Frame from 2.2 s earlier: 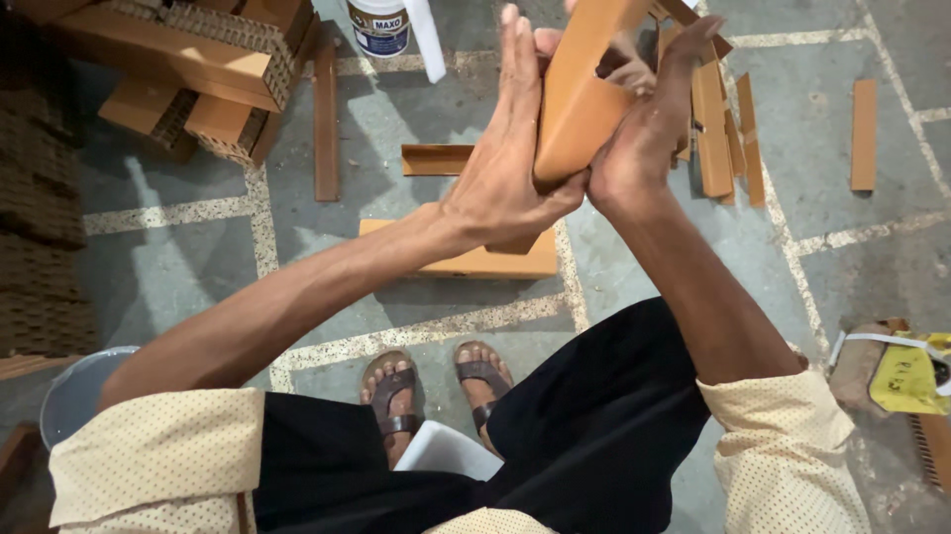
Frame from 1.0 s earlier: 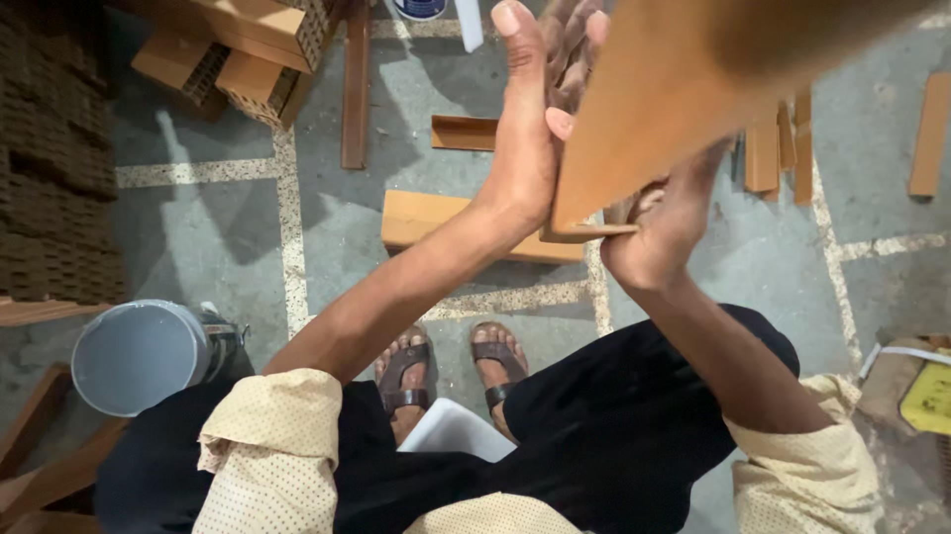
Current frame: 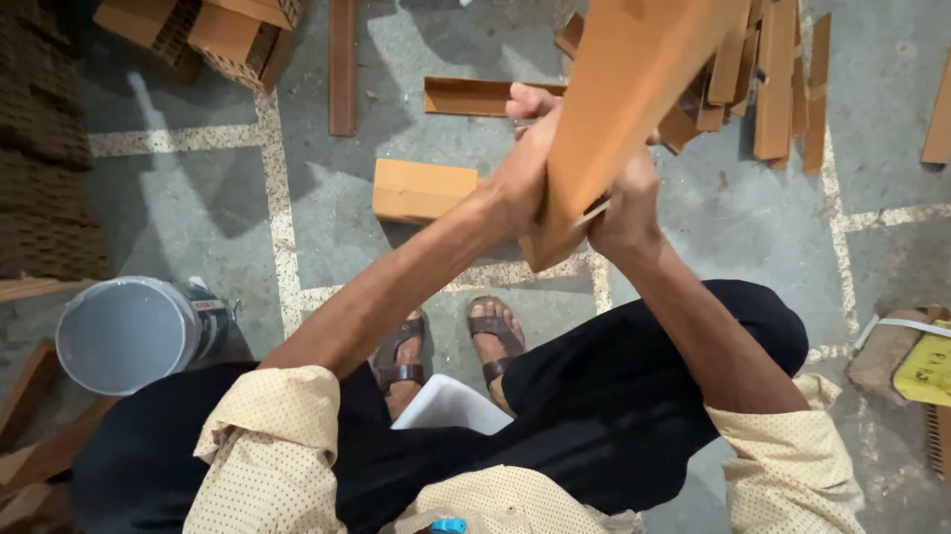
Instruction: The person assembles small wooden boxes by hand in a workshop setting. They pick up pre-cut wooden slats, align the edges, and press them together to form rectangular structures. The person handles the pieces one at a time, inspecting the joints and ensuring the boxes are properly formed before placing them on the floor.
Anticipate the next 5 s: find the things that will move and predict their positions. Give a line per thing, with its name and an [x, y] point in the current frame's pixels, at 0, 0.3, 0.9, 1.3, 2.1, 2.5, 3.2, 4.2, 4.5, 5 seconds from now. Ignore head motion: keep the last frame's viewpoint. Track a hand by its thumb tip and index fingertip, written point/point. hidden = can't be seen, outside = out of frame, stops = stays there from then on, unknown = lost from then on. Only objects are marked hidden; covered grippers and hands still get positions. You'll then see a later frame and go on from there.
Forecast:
notched brown cardboard angle strip: [624, 96] [737, 165] [615, 108] [594, 95] [481, 91] [492, 96] [506, 107] [609, 83] [589, 89] [562, 118]
left hand: [524, 128]/[516, 122] [541, 126]/[522, 131] [565, 60]/[639, 65] [500, 67]/[622, 60] [493, 40]/[555, 65] [494, 38]/[535, 80] [501, 57]/[548, 113] [476, 83]/[560, 50] [471, 92]/[548, 63] [559, 134]/[605, 156]
right hand: [609, 110]/[536, 99] [639, 105]/[536, 139] [632, 75]/[590, 69] [707, 67]/[683, 11] [658, 76]/[591, 57] [611, 101]/[572, 112] [603, 114]/[548, 113] [631, 101]/[578, 97] [635, 101]/[579, 132] [603, 149]/[554, 124]

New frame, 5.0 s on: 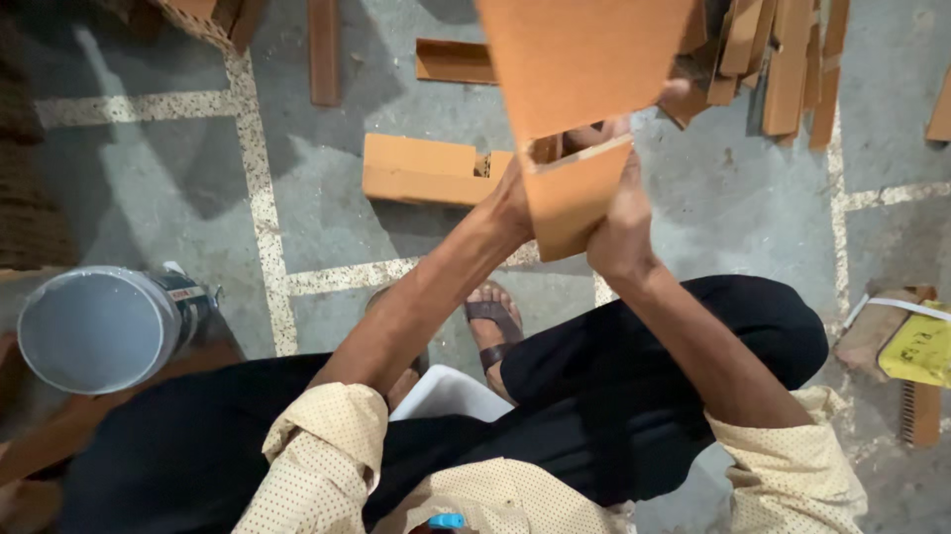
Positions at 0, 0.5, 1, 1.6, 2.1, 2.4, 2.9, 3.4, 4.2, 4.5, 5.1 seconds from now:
notched brown cardboard angle strip: [580, 96] [717, 136] [577, 102] [620, 96] [607, 90] [577, 59] [547, 47] [524, 60] [541, 74] [508, 105] [480, 68]
left hand: [576, 117]/[622, 140] [566, 110]/[620, 142] [583, 89]/[626, 120] [563, 57]/[603, 116] [577, 80]/[603, 136] [510, 83]/[519, 35] [592, 72]/[600, 36] [553, 66]/[565, 73] [487, 127]/[481, 81] [487, 151]/[470, 108] [486, 77]/[412, 81]
right hand: [625, 136]/[570, 103] [585, 139]/[547, 99] [623, 92]/[540, 86] [662, 123]/[594, 61] [662, 138]/[571, 77] [628, 118]/[551, 108] [578, 118]/[569, 88] [547, 120]/[544, 116] [688, 72]/[684, 67] [609, 107]/[631, 100] [534, 127]/[531, 89]

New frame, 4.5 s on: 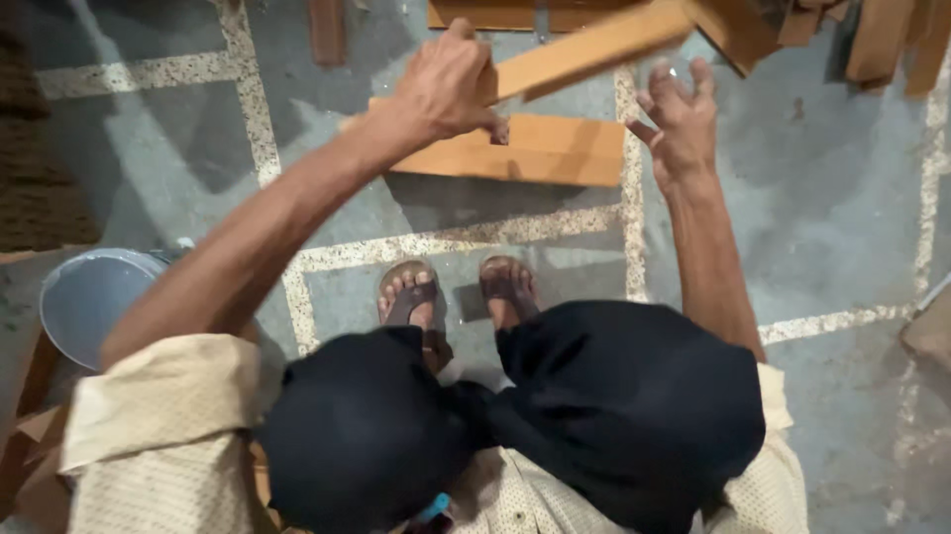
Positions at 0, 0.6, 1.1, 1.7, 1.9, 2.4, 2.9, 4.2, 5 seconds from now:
notched brown cardboard angle strip: [520, 74] [490, 19] [502, 78] [495, 80] [504, 75] [500, 56] [500, 68] [492, 58] [492, 64]
rectangular brown cardboard box block: [502, 150] [502, 150] [494, 132] [496, 130] [500, 131] [499, 102] [496, 113] [493, 100] [498, 107]
left hand: [495, 133]/[474, 79] [494, 38]/[411, 38] [379, 49]/[378, 47] [393, 67]/[333, 23] [470, 165]/[444, 48] [468, 132]/[445, 21] [471, 132]/[451, 36] [402, 66]/[360, 20] [402, 64]/[350, 23]
right hand: [649, 76]/[682, 57] [556, 93]/[554, 43] [601, 125]/[592, 76] [584, 151]/[589, 65] [563, 170]/[592, 58] [541, 135]/[590, 27] [541, 132]/[590, 52] [581, 61]/[595, 38] [599, 67]/[637, 27]

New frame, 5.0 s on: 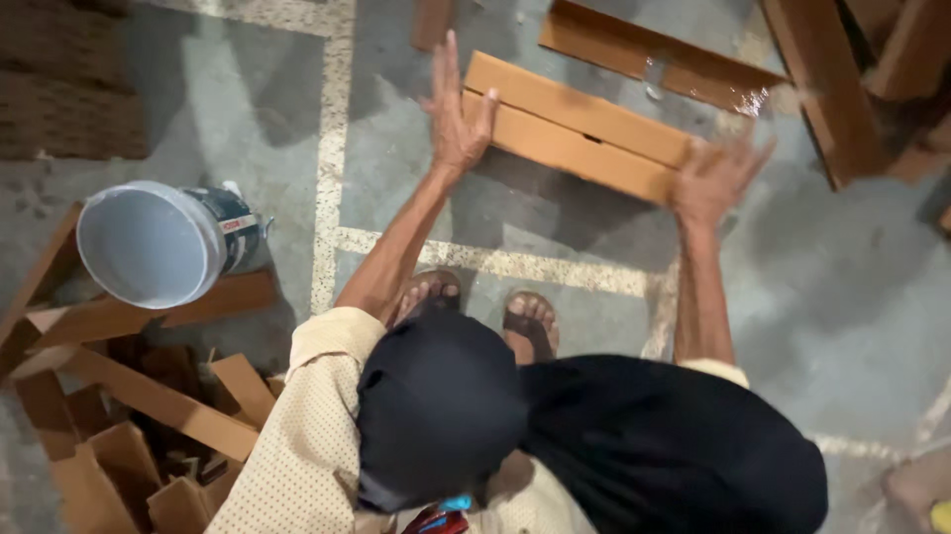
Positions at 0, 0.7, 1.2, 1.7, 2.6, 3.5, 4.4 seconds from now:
notched brown cardboard angle strip: [587, 114] [587, 118] [581, 150] [577, 132] [596, 117] [601, 137] [589, 123]
rectangular brown cardboard box block: [576, 153] [576, 154] [570, 182] [563, 168] [583, 155] [589, 172] [574, 161]
left hand: [494, 90]/[454, 35] [552, 106]/[543, 94] [543, 98]/[541, 55] [459, 54]/[449, 36] [438, 60]/[437, 52] [449, 67]/[446, 56] [461, 30]/[453, 16]
right hand: [695, 145]/[751, 120] [634, 104]/[632, 122] [560, 109]/[561, 113] [682, 124]/[673, 140] [750, 150]/[772, 150] [503, 82]/[534, 31] [625, 90]/[670, 56]

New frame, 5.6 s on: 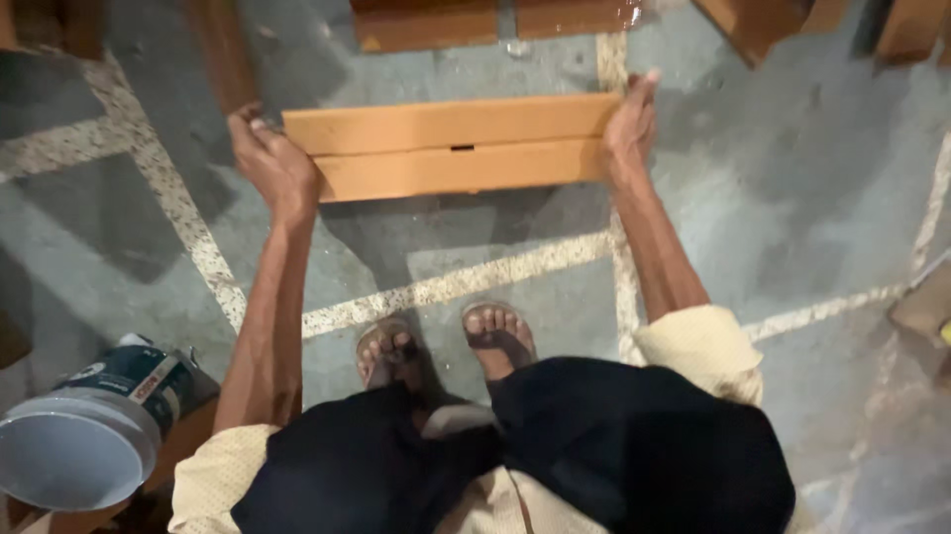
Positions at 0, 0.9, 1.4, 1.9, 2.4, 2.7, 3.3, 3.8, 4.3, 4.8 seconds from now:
notched brown cardboard angle strip: [461, 125] [456, 130] [457, 123] [451, 115] [449, 124] [455, 127] [439, 125] [436, 126] [441, 143] [442, 148]
rectangular brown cardboard box block: [464, 169] [459, 172] [464, 166] [458, 159] [457, 166] [461, 170] [443, 168] [440, 168] [443, 184] [445, 189]
left hand: [259, 129]/[262, 112] [269, 130]/[279, 124] [282, 132]/[292, 129] [297, 119]/[301, 113] [295, 119]/[300, 118] [290, 125]/[306, 133] [333, 115]/[312, 93] [339, 70]/[309, 75] [320, 75]/[312, 89] [308, 77]/[304, 111]
right hand: [654, 73]/[637, 71] [646, 87]/[655, 86] [508, 99]/[514, 105] [381, 80]/[406, 102] [302, 80]/[335, 98] [296, 92]/[318, 101] [362, 85]/[385, 104] [443, 67]/[464, 77] [478, 81]/[493, 96] [530, 85]/[539, 97]

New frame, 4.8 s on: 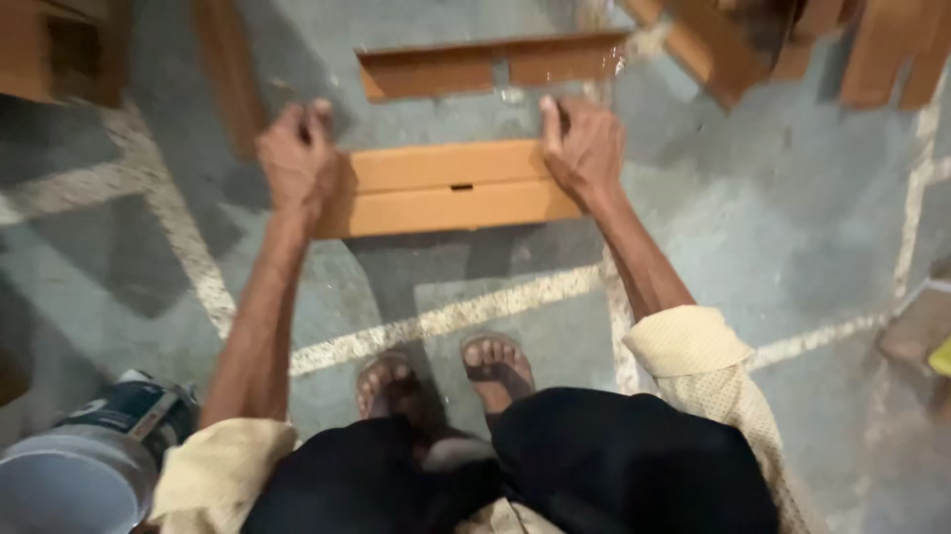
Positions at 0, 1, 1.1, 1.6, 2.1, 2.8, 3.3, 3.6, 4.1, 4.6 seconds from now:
notched brown cardboard angle strip: [458, 165] [453, 152] [454, 150] [453, 154] [451, 148] [451, 147] [456, 162] [455, 156] [458, 149] [458, 139]
rectangular brown cardboard box block: [461, 206] [456, 195] [456, 193] [456, 197] [454, 192] [456, 190] [459, 202] [460, 198] [462, 190] [461, 182]
left hand: [318, 94]/[312, 127] [265, 82]/[305, 113] [263, 85]/[302, 112] [249, 90]/[301, 111] [239, 82]/[292, 108] [439, 227]/[398, 118] [438, 223]/[404, 131] [382, 228]/[353, 133] [357, 229]/[336, 132] [346, 223]/[335, 130]
right hand: [550, 100]/[557, 111] [603, 69]/[570, 71] [606, 71]/[573, 69] [609, 76]/[572, 76] [606, 70]/[571, 77] [450, 215]/[476, 120] [482, 219]/[464, 137] [512, 216]/[526, 128] [537, 216]/[542, 127] [562, 205]/[554, 114]

